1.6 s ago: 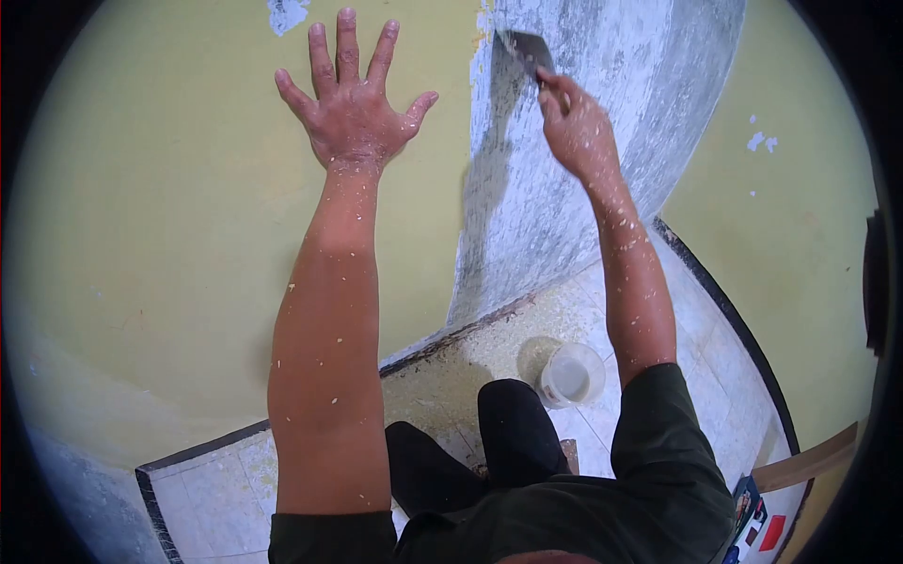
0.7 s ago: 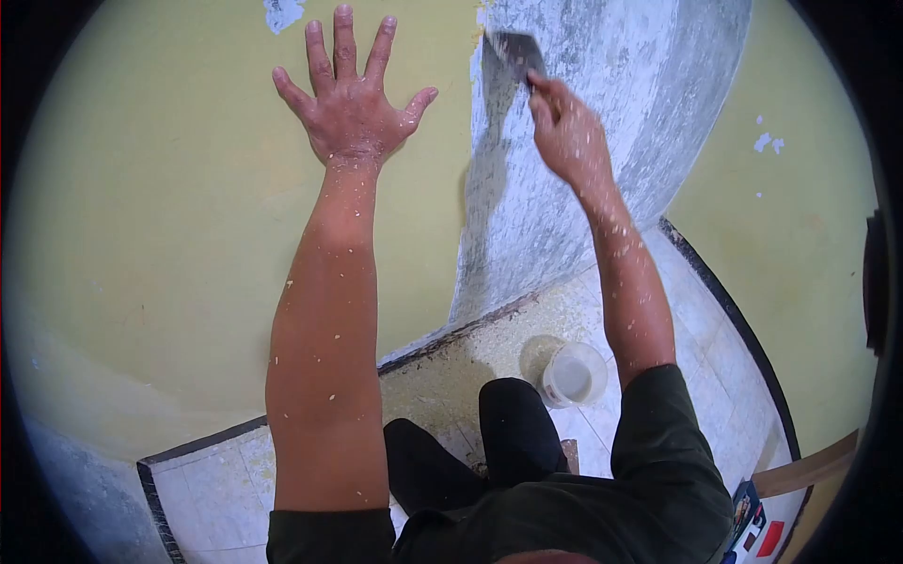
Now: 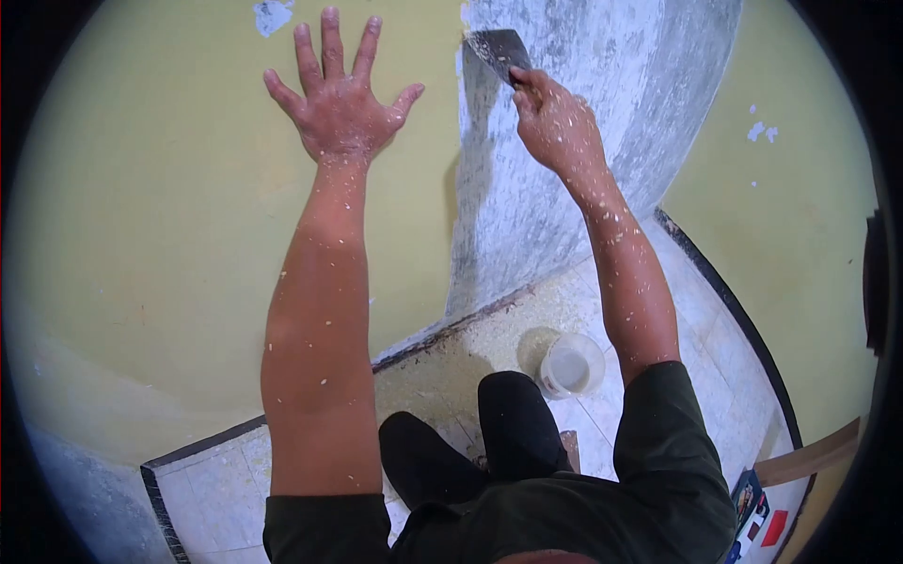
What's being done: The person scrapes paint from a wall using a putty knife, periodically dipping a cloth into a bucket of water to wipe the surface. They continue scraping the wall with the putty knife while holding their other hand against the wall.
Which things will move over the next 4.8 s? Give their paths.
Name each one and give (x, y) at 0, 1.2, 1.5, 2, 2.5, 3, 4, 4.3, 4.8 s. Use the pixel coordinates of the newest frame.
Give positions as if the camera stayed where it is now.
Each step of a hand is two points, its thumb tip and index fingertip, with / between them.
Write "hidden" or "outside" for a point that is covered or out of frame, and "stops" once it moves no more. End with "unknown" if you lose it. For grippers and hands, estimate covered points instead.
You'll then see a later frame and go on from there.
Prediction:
metal putty knife with wooden handle: (506, 62) (504, 71) (504, 80) (500, 44) (505, 89) (509, 28) (629, 272) (527, 277) (501, 119)
right hand: (521, 99)/(518, 79) (510, 102)/(510, 79) (512, 110)/(509, 90) (511, 92)/(510, 71) (518, 123)/(516, 103) (522, 77)/(520, 55) (625, 297)/(625, 287) (537, 303)/(533, 284) (513, 159)/(512, 138)

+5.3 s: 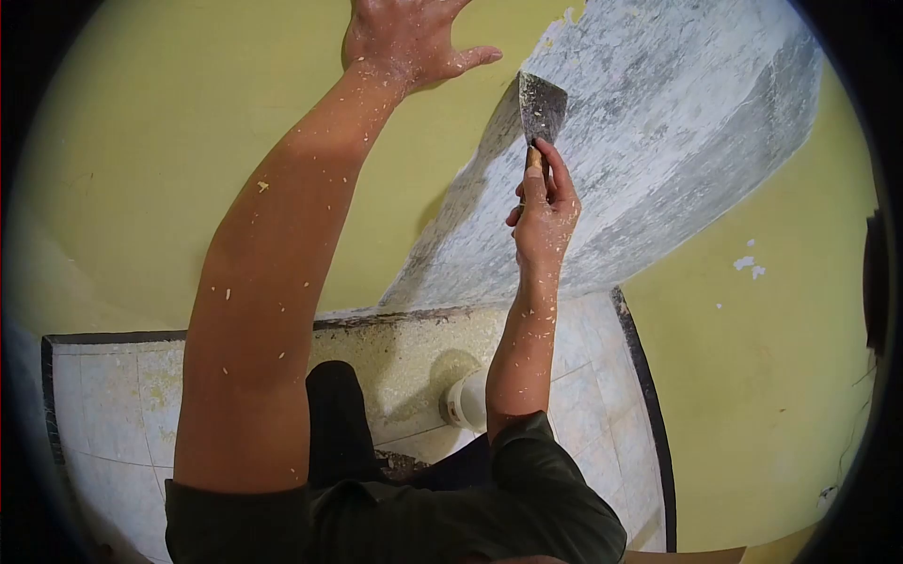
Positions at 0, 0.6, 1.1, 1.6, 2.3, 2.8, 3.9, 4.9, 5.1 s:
metal putty knife with wooden handle: (539, 121) (537, 122) (606, 50) (597, 71) (616, 45) (589, 74) (605, 59) (619, 52) (641, 14)
right hand: (534, 167)/(532, 148) (535, 155)/(536, 140) (603, 90)/(597, 81) (599, 103)/(593, 95) (611, 85)/(608, 76) (591, 104)/(588, 96) (606, 100)/(600, 95) (627, 72)/(620, 68) (638, 49)/(632, 45)

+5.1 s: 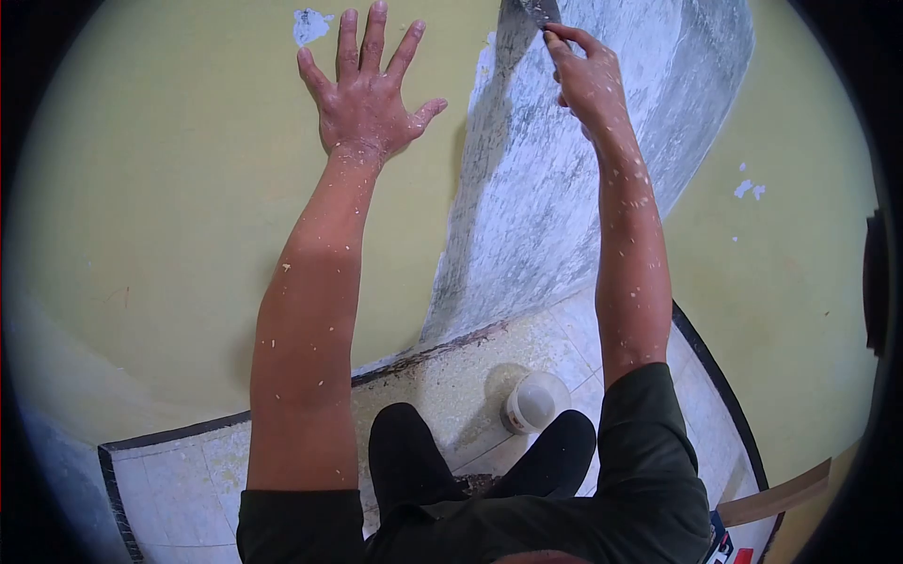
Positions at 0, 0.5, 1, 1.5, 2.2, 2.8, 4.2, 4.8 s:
metal putty knife with wooden handle: (543, 16) (542, 27) outside outside (586, 350) hidden (544, 395) (514, 173)
right hand: (552, 49)/(548, 45) (558, 46)/(552, 39) outside outside (587, 363)/(586, 355) (529, 428)/(526, 424) (553, 398)/(557, 404) (516, 214)/(530, 177)

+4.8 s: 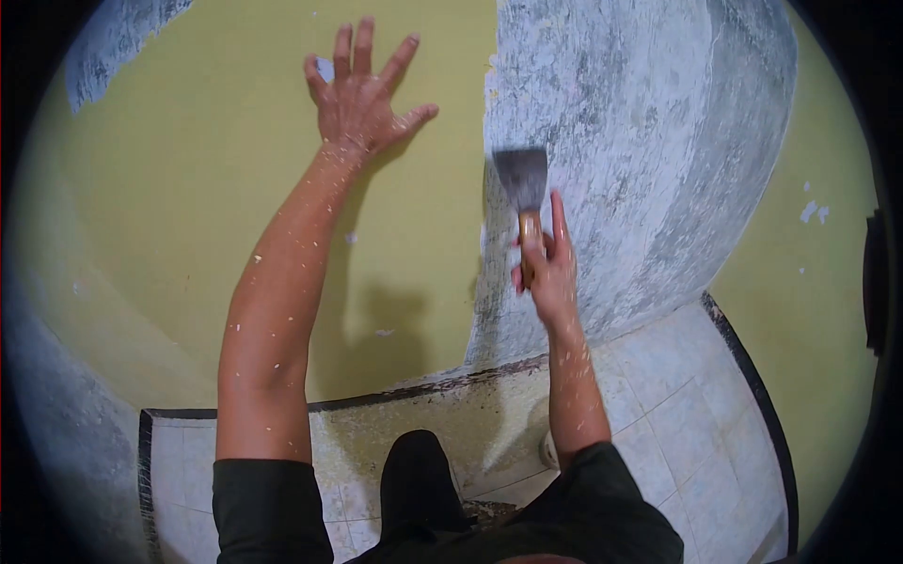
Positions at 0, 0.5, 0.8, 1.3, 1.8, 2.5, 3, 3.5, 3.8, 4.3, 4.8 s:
metal putty knife with wooden handle: (526, 195) (517, 109) (520, 96) (518, 86) (526, 97) (524, 71) (525, 42) (531, 54) (536, 57) (525, 7) (658, 511)
right hand: (527, 236)/(546, 198) (528, 151)/(531, 127) (529, 134)/(532, 113) (531, 124)/(535, 105) (538, 131)/(542, 114) (534, 97)/(542, 82) (538, 78)/(542, 67) (542, 71)/(547, 62) (548, 77)/(552, 63) (529, 20)/(537, 11) (649, 512)/(660, 502)

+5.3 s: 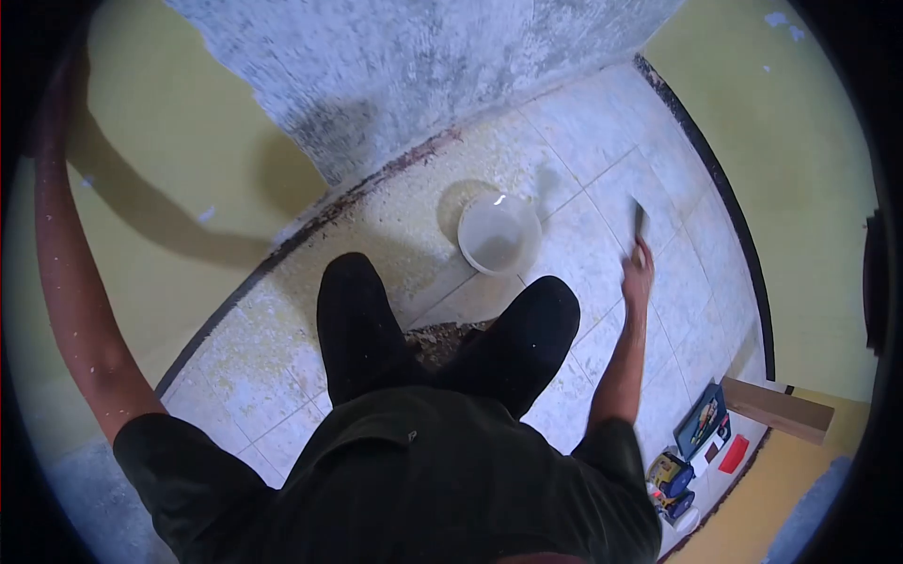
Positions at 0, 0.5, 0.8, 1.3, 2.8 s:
right hand: (622, 268)/(630, 250) (488, 250)/(489, 244) (479, 247)/(485, 245) (498, 251)/(508, 252) unknown

